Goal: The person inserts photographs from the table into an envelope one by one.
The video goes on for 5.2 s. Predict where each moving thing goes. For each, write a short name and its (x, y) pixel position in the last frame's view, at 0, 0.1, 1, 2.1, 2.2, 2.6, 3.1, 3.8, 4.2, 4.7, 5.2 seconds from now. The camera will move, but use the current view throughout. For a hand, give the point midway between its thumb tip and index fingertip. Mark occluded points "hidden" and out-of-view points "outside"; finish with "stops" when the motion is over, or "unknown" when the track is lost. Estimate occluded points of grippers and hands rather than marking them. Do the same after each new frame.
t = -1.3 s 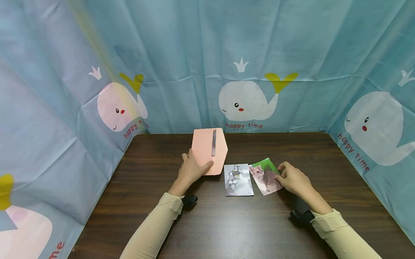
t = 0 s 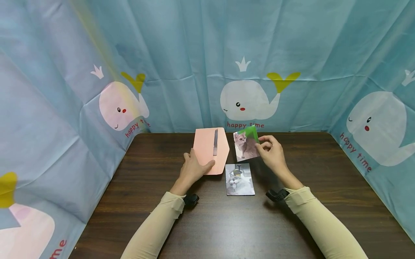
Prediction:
kitten photo with green background: (247, 143) (244, 142) (227, 141) (221, 141) (221, 142) (220, 142) (219, 142) stops
right hand: (255, 142) (252, 142) (234, 140) (222, 141) (222, 141) (221, 142) (217, 142) (214, 143) (213, 144) (218, 145) (229, 153)

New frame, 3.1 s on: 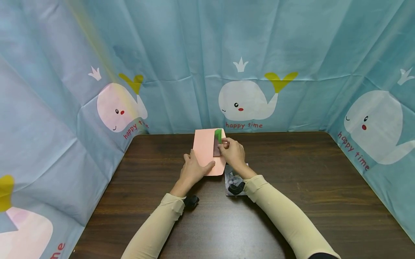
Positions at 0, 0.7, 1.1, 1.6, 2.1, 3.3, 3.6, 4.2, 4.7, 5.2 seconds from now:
right hand: (215, 143) (212, 143) (211, 144) (217, 146) (227, 153) (246, 183) (244, 184) stops

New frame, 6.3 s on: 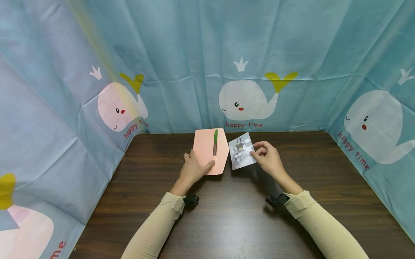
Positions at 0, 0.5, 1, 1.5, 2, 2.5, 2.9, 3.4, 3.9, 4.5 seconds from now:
gray and white cat photo: (242, 151) (237, 139) (228, 140) (223, 141) (220, 141) (219, 141) stops
right hand: (248, 151) (243, 140) (234, 140) (228, 140) (222, 142) (219, 143) (217, 142) (215, 141) (214, 140) (214, 144)

